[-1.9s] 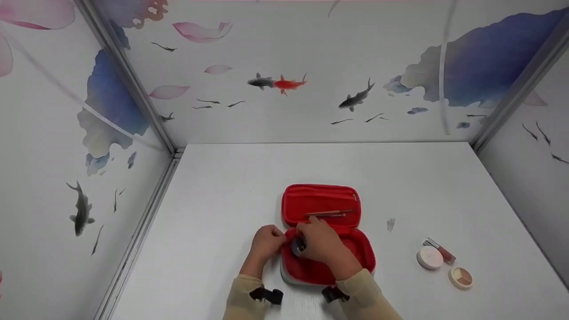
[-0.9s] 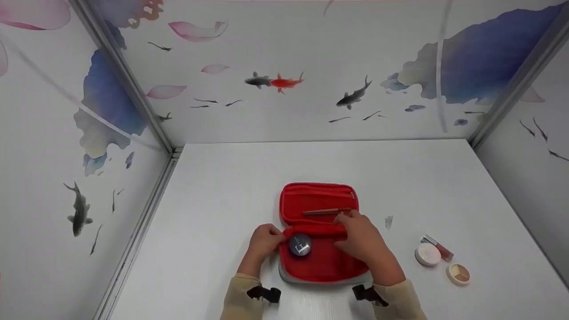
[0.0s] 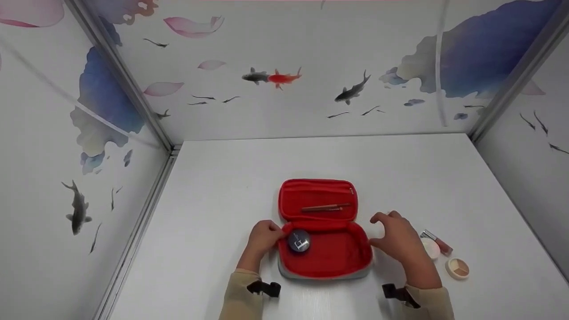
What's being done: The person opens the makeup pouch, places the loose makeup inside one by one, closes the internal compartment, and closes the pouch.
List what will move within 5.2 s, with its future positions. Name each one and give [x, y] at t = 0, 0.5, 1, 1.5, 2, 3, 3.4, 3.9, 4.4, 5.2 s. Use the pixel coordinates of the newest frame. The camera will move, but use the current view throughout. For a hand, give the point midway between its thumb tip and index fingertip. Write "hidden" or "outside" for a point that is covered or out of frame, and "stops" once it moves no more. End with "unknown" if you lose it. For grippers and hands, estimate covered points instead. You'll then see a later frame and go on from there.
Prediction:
white round powder jar: [429, 249] hidden hidden hidden [423, 247] [422, 248] [420, 244] [412, 238] [397, 231] [369, 229]
right hand: [373, 232] [390, 236] [402, 236] [408, 241] [417, 245] [419, 246] [414, 243] [405, 239] [391, 232] [365, 228]

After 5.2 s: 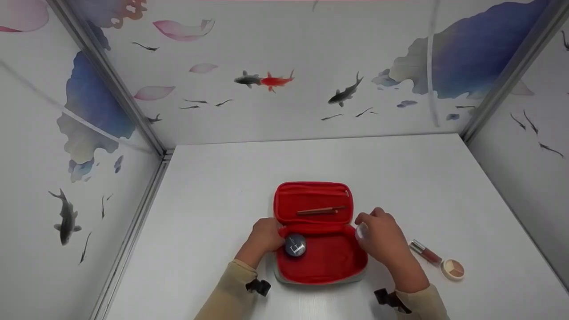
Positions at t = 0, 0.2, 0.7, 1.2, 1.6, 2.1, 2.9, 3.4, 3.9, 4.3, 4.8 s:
white round powder jar: [365, 232] [358, 231] [340, 225] [324, 229] [317, 236] [315, 242] stops
right hand: [361, 230] [353, 229] [336, 224] [322, 228] [316, 234] [314, 242] [316, 241] [332, 239] [354, 235] [372, 239] [403, 246]

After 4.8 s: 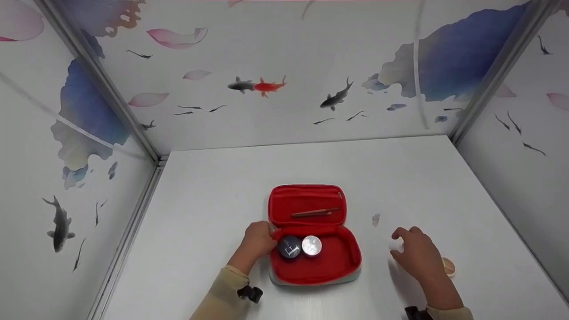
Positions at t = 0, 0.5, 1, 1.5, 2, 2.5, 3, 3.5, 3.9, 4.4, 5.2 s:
round cream concealer palette: [447, 267] hidden hidden hidden [441, 263] [441, 263] [441, 259] [424, 250] [406, 246] [385, 240] [344, 237]
right hand: [395, 246] [410, 251] [422, 252] [432, 255] [437, 261] [438, 262] [436, 258] [421, 246] [403, 245] [382, 239] [342, 237]

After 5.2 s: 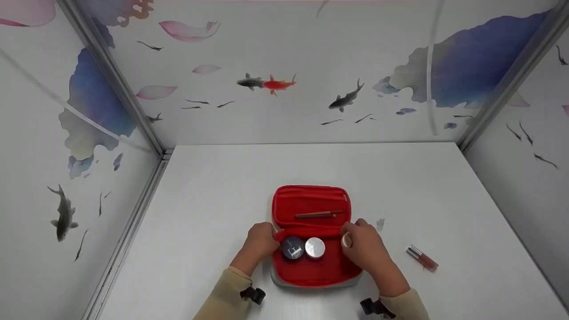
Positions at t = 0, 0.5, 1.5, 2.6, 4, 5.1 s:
round cream concealer palette: [349, 240] [335, 245] [331, 249] stops
right hand: [346, 240] [334, 245] [330, 244] [381, 243] [419, 251] [418, 249]

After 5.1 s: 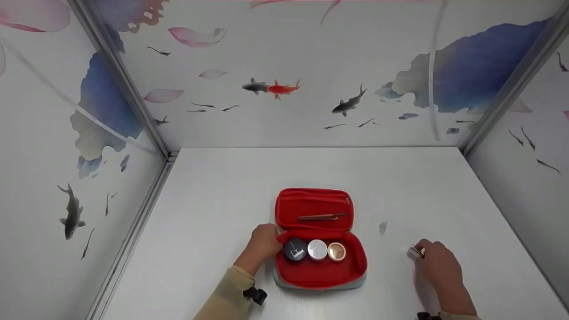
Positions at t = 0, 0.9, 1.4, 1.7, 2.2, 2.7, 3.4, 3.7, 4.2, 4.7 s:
lip gloss tube with silver cap: [420, 254] [398, 246] [375, 247] [360, 245] [335, 250] [315, 260] [301, 272] stops
right hand: [421, 253] [398, 248] [376, 248] [361, 246] [335, 251] [316, 261] [303, 272] stops

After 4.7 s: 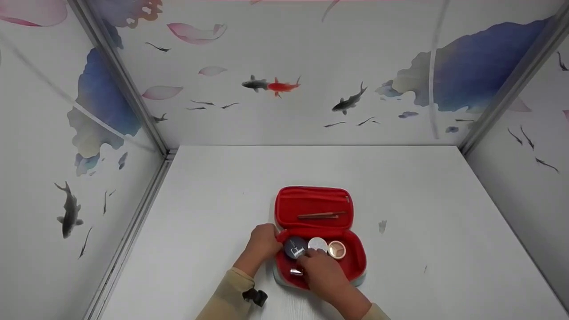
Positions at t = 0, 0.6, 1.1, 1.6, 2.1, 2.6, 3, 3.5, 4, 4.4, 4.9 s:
left hand: [283, 243] [283, 239] [292, 221] [307, 207] [315, 200] [321, 202] [336, 200] [354, 205] stops
right hand: [305, 269] [318, 262] [344, 214] [355, 194] [356, 198] [354, 195] [355, 194] [358, 198] stops

